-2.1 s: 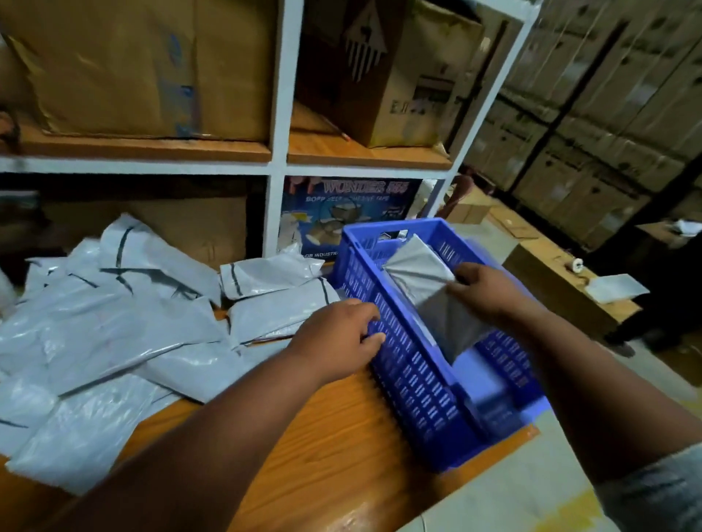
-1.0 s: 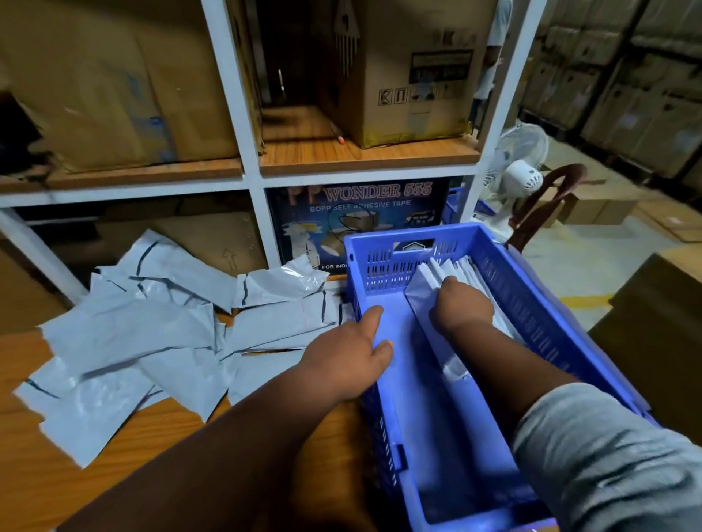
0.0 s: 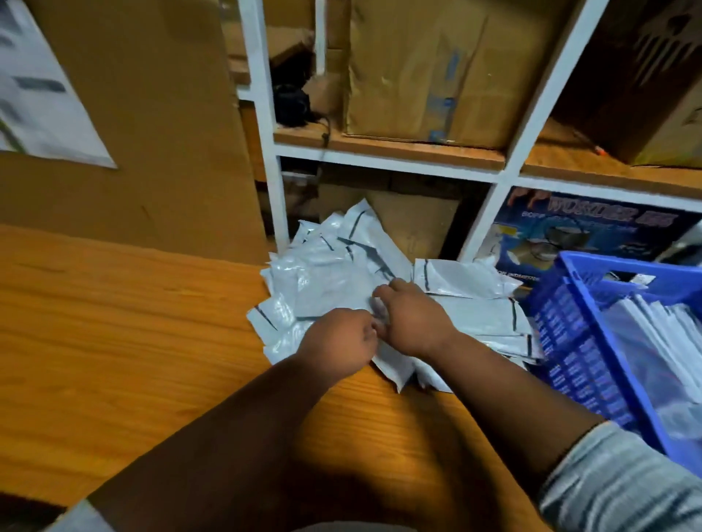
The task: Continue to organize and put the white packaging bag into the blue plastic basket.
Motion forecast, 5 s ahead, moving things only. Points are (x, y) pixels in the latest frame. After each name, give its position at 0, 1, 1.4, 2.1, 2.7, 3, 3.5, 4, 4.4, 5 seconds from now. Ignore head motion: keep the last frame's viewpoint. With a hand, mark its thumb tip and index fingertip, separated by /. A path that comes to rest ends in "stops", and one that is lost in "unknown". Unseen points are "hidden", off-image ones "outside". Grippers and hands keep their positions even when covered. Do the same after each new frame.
white packaging bag: (329, 289) (381, 340) (399, 455) (404, 473) (402, 487) (401, 479) (390, 480) (392, 475) (393, 475) (388, 471)
left hand: (371, 330)/(364, 337) (326, 280)/(322, 307) (339, 424)/(333, 446) (412, 501)/(408, 488) (433, 524)/(430, 460) (431, 525)/(427, 461) (424, 512)/(423, 459) (412, 509)/(413, 454) (407, 507)/(400, 456) (384, 508)/(371, 452)
right hand: (373, 327)/(381, 307) (446, 347)/(443, 355) (480, 434)/(487, 443) (451, 491)/(454, 441) (439, 516)/(441, 455) (436, 505)/(435, 450) (436, 502)/(435, 451) (422, 507)/(423, 452) (420, 500)/(423, 449) (401, 510)/(401, 456)

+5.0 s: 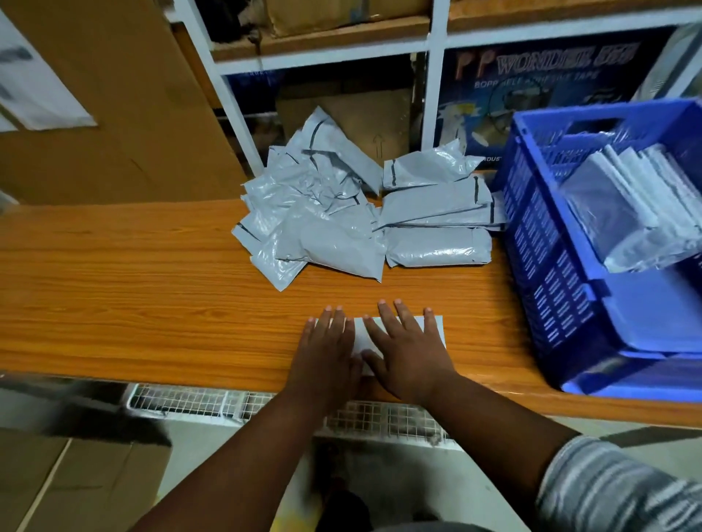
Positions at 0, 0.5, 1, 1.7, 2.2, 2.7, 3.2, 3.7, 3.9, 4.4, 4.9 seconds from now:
white packaging bag: (375, 343) (373, 334) (386, 331) (381, 335) (386, 333) (390, 335) (379, 332) (371, 328) (375, 328) (387, 343) (437, 284)
left hand: (357, 355)/(347, 319) (363, 358)/(346, 318) (362, 376)/(348, 330) (405, 384)/(376, 320) (402, 371)/(386, 318) (352, 356)/(335, 322) (346, 357)/(324, 320) (353, 345)/(330, 311) (353, 326)/(336, 318) (367, 259)/(362, 257) (415, 237)/(401, 245)
right hand: (369, 352)/(372, 318) (376, 334)/(372, 303) (353, 366)/(355, 324) (380, 342)/(377, 316) (396, 332)/(403, 317) (430, 342)/(438, 308) (416, 343)/(424, 307) (395, 339)/(400, 305) (376, 344)/(376, 294) (408, 331)/(409, 319) (461, 255)/(461, 231)

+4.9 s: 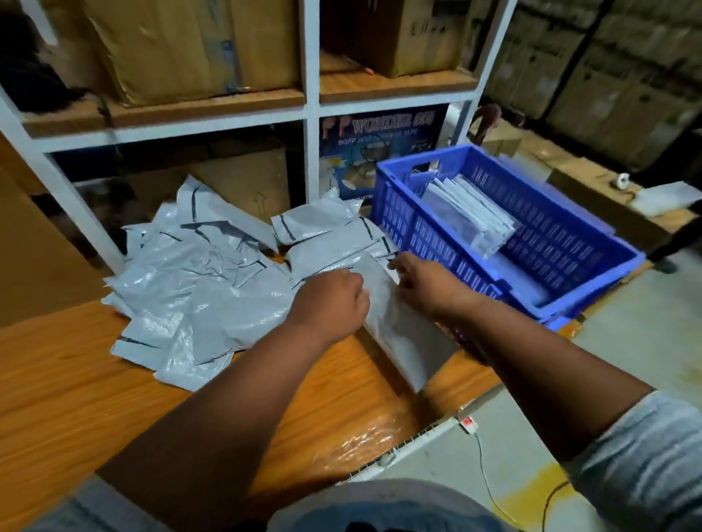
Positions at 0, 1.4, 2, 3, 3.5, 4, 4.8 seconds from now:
white packaging bag: (397, 321) (467, 222) (460, 221) stops
white packaging bag: (247, 313) (247, 313) (247, 313) (280, 321) (320, 319) (349, 379) (344, 379)
left hand: (366, 287)/(354, 298) (449, 203)/(425, 209) (366, 220)/(356, 225) (233, 323)/(230, 307) (261, 342)/(262, 333) (344, 404)/(333, 374) (369, 372)/(349, 345)
right hand: (402, 290)/(392, 269) (464, 199)/(455, 198) (371, 202)/(368, 202) (302, 315)/(283, 306) (372, 323)/(364, 308) (395, 385)/(376, 348) (372, 367)/(360, 338)

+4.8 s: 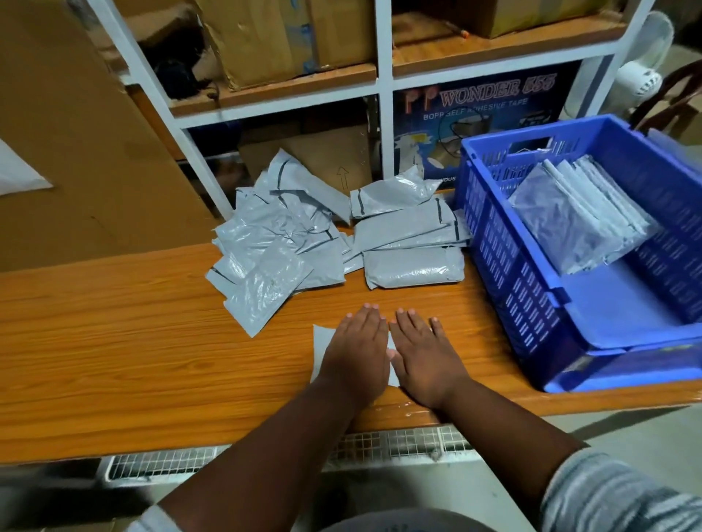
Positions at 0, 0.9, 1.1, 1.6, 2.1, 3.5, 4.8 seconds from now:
white packaging bag: (378, 354) (379, 363) (377, 365) (380, 365) (379, 369) (391, 349) (381, 348)
left hand: (386, 350)/(379, 321) (385, 350)/(381, 322) (388, 354)/(383, 326) (381, 355)/(381, 323) (374, 366)/(371, 326) (351, 394)/(344, 347) (385, 382)/(375, 334)
right hand: (393, 348)/(395, 318) (391, 344)/(393, 318) (391, 344)/(394, 315) (385, 337)/(386, 313) (380, 346)/(382, 320) (352, 380)/(355, 340) (400, 362)/(397, 329)

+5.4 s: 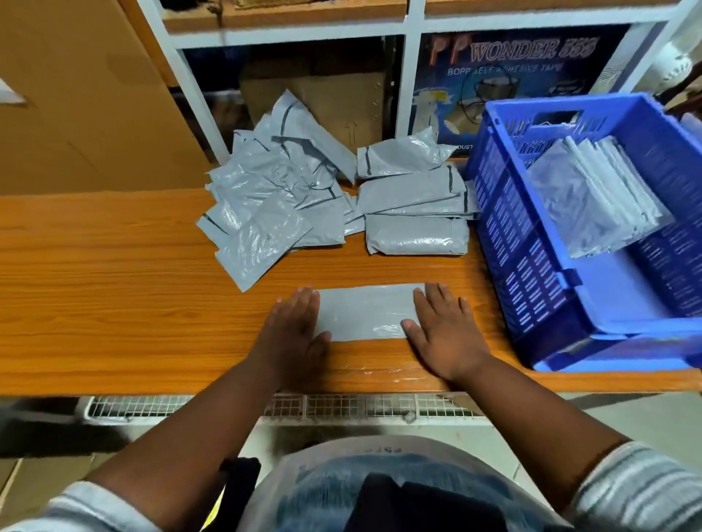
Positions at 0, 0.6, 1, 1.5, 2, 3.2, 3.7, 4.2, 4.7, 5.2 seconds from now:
white packaging bag: (370, 313) (361, 312) (357, 312) (379, 292) (404, 176) (573, 193) stops
white packaging bag: (417, 235) (417, 235) (417, 235) (417, 235) (417, 235) (417, 235) (417, 235) (417, 235) (412, 233) (364, 248)
left hand: (325, 333)/(313, 295) (327, 328)/(318, 291) (331, 329)/(316, 288) (342, 241)/(337, 244) (391, 143)/(384, 155) (535, 165)/(521, 164) (524, 146)/(515, 143) (389, 156)/(387, 155) (348, 228)/(349, 207) (321, 224)/(325, 219)
right hand: (410, 319)/(418, 288) (395, 315)/(406, 286) (375, 322)/(381, 287) (363, 269)/(387, 249) (419, 140)/(429, 154) (574, 170)/(573, 170) (568, 104)/(581, 106) (420, 149)/(430, 151) (419, 247)/(411, 230) (387, 234)/(390, 233)

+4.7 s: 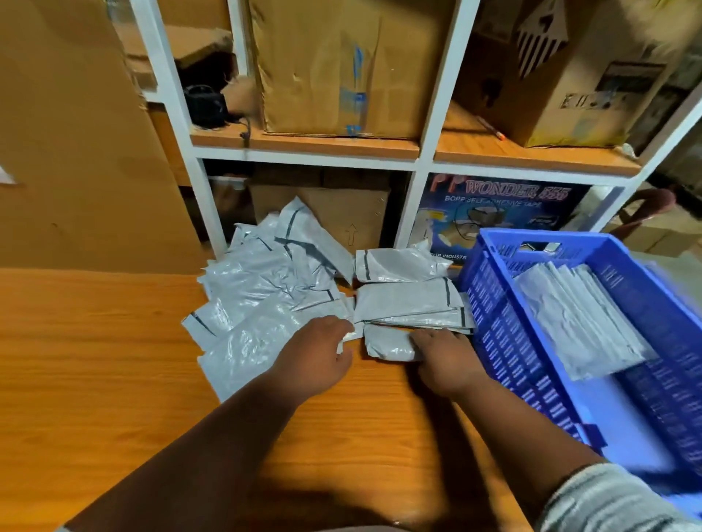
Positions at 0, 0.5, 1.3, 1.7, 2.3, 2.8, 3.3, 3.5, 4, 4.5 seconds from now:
white packaging bag: (411, 344) (367, 365) (381, 442) (406, 456) (394, 448) (395, 447) (389, 449) (382, 440) (376, 443) (392, 445)
left hand: (353, 346)/(354, 321) (327, 343)/(329, 335) (316, 474)/(342, 438) (342, 442)/(337, 421) (365, 415)/(348, 372) (362, 428)/(344, 390) (366, 419)/(344, 387) (369, 422)/(357, 387) (371, 426)/(353, 389) (404, 435)/(391, 396)
right hand: (422, 365)/(413, 345) (396, 360)/(396, 354) (435, 461)/(429, 436) (470, 447)/(471, 420) (443, 425)/(463, 420) (370, 428)/(378, 399) (376, 421)/(379, 397) (382, 409)/(379, 388) (387, 420)/(390, 388) (415, 423)/(414, 389)

